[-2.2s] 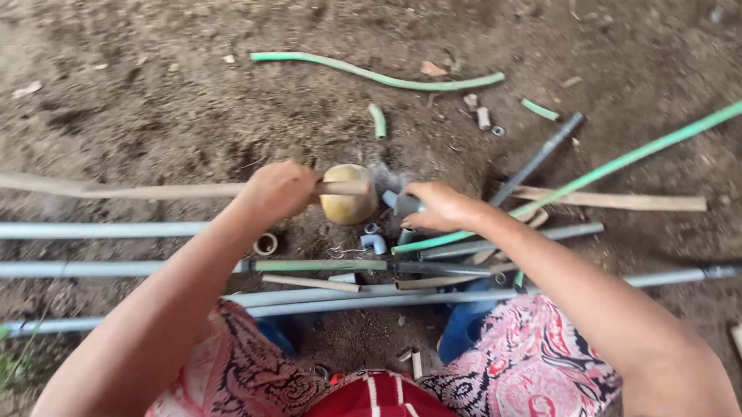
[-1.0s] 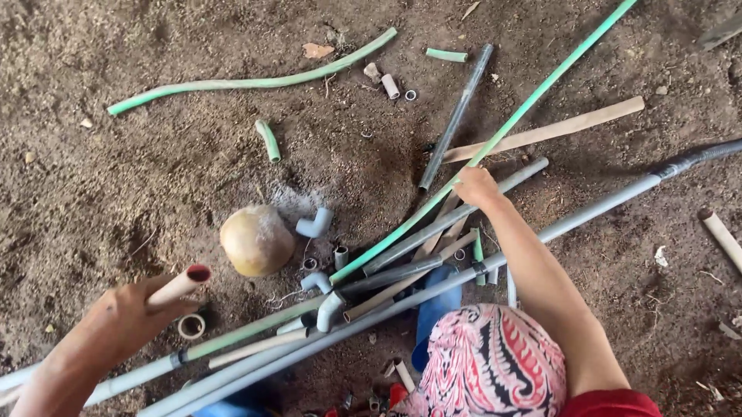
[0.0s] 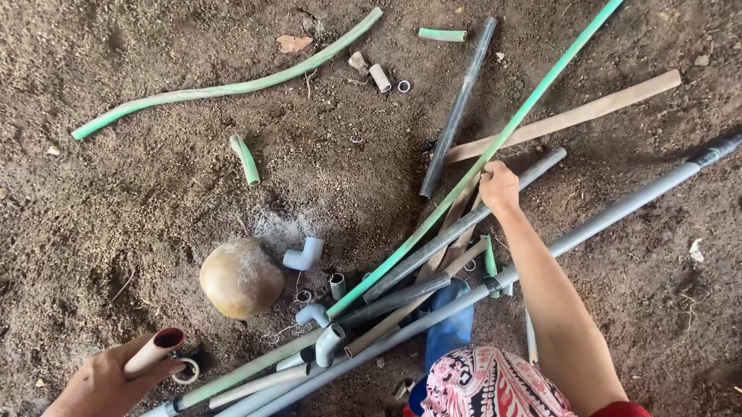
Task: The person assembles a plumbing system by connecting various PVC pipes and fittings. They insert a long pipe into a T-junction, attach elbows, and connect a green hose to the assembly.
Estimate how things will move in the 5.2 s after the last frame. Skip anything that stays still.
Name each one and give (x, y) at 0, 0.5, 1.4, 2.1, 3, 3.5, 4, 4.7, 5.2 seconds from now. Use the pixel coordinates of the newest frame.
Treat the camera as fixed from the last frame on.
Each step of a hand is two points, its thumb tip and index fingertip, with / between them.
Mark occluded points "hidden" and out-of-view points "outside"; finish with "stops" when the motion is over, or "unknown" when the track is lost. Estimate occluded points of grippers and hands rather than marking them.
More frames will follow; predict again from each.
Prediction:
long flattened beige hose: (148, 356) (157, 351) (163, 352) (161, 351) (143, 399) (75, 410) outside outside outside
short gray-brown pipe piece: (380, 78) (380, 78) (380, 78) (380, 78) (380, 78) (380, 78) (376, 93) (197, 371) (247, 356)
left hand: (175, 370)/(179, 334) (181, 366)/(183, 336) (181, 371)/(176, 335) (184, 367)/(184, 343) (175, 388)/(181, 366) unknown
right hand: (487, 176)/(486, 169) (468, 166)/(469, 157) (445, 183)/(424, 165) (443, 190)/(423, 165) (418, 93)/(412, 87) (361, 90)/(370, 80) (364, 111)/(372, 107) (197, 416)/(160, 362) (256, 386)/(229, 352)

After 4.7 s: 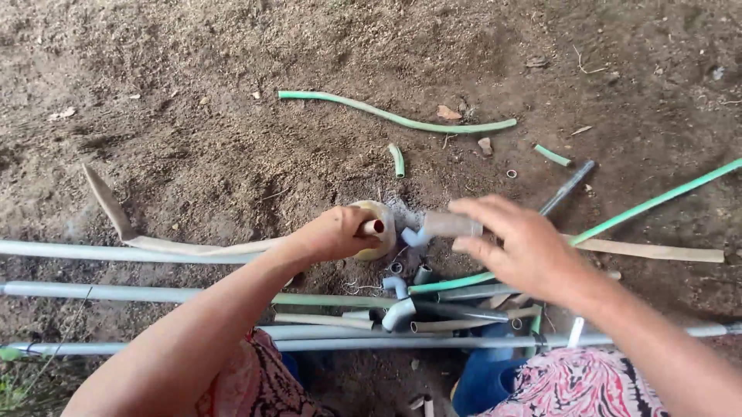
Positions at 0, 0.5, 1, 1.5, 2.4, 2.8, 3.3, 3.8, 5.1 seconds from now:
long flattened beige hose: (191, 249) (194, 267) (205, 271) (214, 268) (196, 268) (201, 269) (199, 259) (174, 245) (156, 208)
short gray-brown pipe piece: (452, 226) (440, 249) (432, 241) (440, 234) (439, 249) (439, 255) (434, 257) (429, 253) (450, 261)
left hand: (377, 245)/(374, 233) (395, 266)/(386, 248) (403, 253)/(389, 243) (410, 248)/(404, 243) (414, 255)/(404, 246) (413, 262)/(403, 267) (410, 261)/(402, 261) (401, 263)/(393, 256) (312, 282)/(311, 270)
right hand: (458, 243)/(446, 206) (448, 268)/(441, 239) (440, 262)/(434, 231) (448, 258)/(444, 227) (432, 266)/(425, 240) (432, 272)/(427, 242) (432, 271)/(426, 243) (423, 273)/(417, 247) (448, 283)/(432, 257)

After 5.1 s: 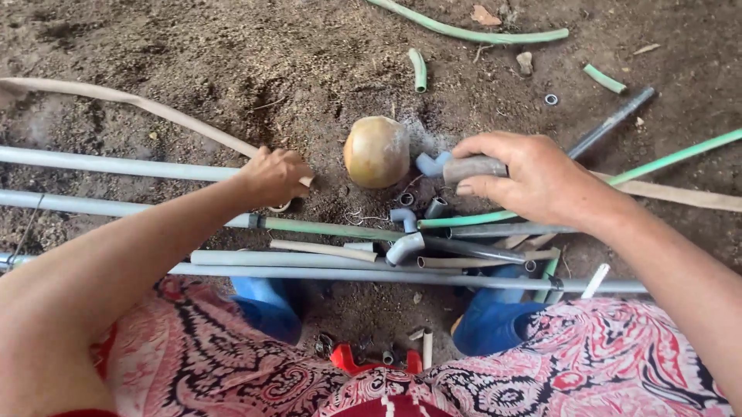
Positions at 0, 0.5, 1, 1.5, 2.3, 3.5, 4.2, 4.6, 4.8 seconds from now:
long flattened beige hose: (133, 101) (103, 92) stops
blue-gray PVC elbow: (405, 217) (405, 217) (415, 214) (417, 95) (426, 117) (414, 145) (411, 155) (405, 185) (403, 197)
left hand: (309, 193)/(309, 181) (369, 239)/(365, 233) (412, 215)/(403, 215) (429, 121)/(422, 81) (451, 84)/(448, 95) (443, 113)/(434, 132) (431, 176)/(420, 151) (396, 206)/(400, 197) (387, 210)/(399, 204)
right hand: (469, 191)/(451, 162) (477, 183)/(464, 150) (487, 192)/(472, 166) (517, 129)/(527, 66) (485, 132)/(480, 85) (464, 151)/(463, 113) (469, 151)/(458, 126) (476, 176)/(473, 144) (486, 184)/(486, 158)

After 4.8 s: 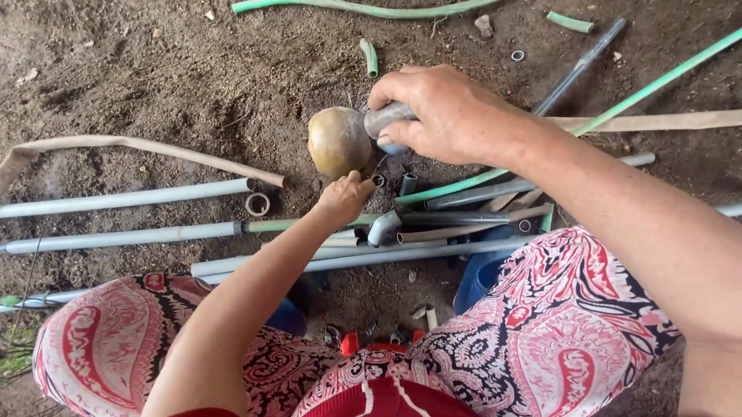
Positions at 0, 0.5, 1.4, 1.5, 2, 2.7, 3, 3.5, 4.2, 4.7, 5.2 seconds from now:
short gray-brown pipe piece: (390, 119) (395, 128) (376, 141) (375, 143) (402, 180) (345, 202) stops
light gray PVC elbow: (384, 227) (389, 222) (334, 178) (330, 177) (306, 160) (310, 158) (302, 151) (321, 138) (315, 108) (313, 112) (315, 124)
blue-gray PVC elbow: (354, 176) (367, 200) (367, 200) (367, 200) (367, 200) (371, 207) (371, 188) (369, 78) (362, 97) (349, 102) (346, 119)
left hand: (356, 195)/(368, 188) (389, 239)/(379, 214) (327, 190)/(346, 166) (326, 187)/(345, 164) (289, 167)/(311, 153) (295, 159)/(312, 150) (296, 161)/(307, 145) (314, 163)/(326, 123) (321, 123)/(329, 94) (325, 122)/(334, 103) (331, 137)/(336, 114)
right hand: (382, 139)/(377, 115) (389, 147)/(384, 122) (401, 154)/(387, 145) (399, 158)/(386, 152) (411, 192)/(408, 179) (380, 205)/(378, 205) (377, 184)/(369, 180) (360, 112)/(366, 66) (360, 117)/(353, 70) (345, 94)/(333, 76) (337, 104)/(331, 105)

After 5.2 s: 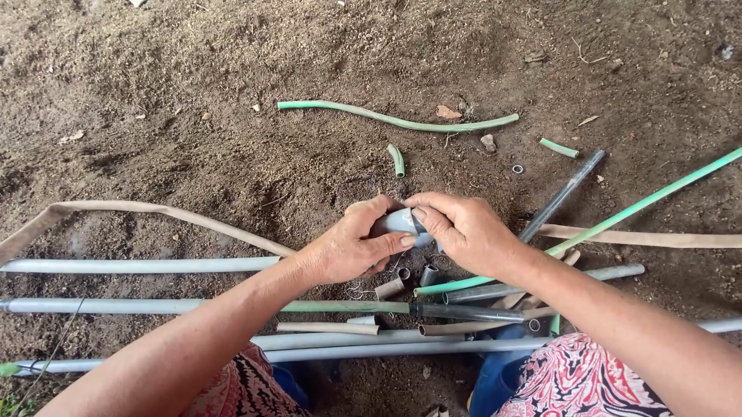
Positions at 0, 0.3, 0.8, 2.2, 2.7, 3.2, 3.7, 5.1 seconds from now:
light gray PVC elbow: (394, 224) (390, 214) (395, 228) (401, 239) (385, 241) (381, 247) (389, 251) (386, 220)
blue-gray PVC elbow: (422, 222) (421, 205) (425, 210) (423, 231) (418, 228) (415, 233) (416, 243) (424, 218)
left hand: (412, 237)/(407, 215) (407, 212)/(405, 209) (405, 201)/(410, 212) (413, 232)/(407, 230) (404, 208)/(405, 230) (405, 211)/(411, 238) (408, 228)/(403, 234) (398, 242)/(396, 203)
right hand: (421, 211)/(409, 210) (428, 189)/(427, 195) (426, 195)/(419, 209) (430, 223)/(421, 240) (424, 212)/(414, 217) (424, 228)/(415, 224) (420, 230)/(414, 236) (422, 233)/(430, 201)

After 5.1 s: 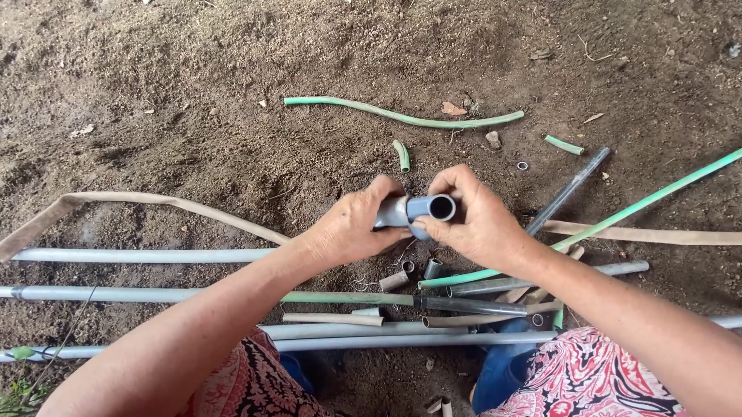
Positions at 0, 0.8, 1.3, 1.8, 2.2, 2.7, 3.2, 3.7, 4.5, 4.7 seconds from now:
light gray PVC elbow: (391, 212) (389, 202) (393, 209) (399, 221) (406, 230) (391, 213) (392, 219) (397, 231) (386, 219) (379, 219)
blue-gray PVC elbow: (428, 208) (428, 204) (432, 212) (425, 225) (447, 243) (431, 222) (431, 216) (434, 221) (423, 217) (443, 196)
left hand: (402, 234)/(400, 195) (402, 225)/(402, 181) (406, 232)/(410, 186) (407, 240)/(412, 198) (409, 247)/(413, 210) (411, 228)/(409, 197) (409, 237)/(406, 198) (408, 250)/(411, 205) (400, 241)/(401, 210) (374, 239)/(376, 210)
right hand: (425, 225)/(434, 193) (435, 198)/(423, 180) (427, 214)/(418, 198) (423, 208)/(412, 209) (427, 201)/(422, 243) (430, 183)/(405, 205) (425, 236)/(422, 207) (425, 235)/(420, 221) (425, 236)/(418, 213) (444, 218)/(440, 196)

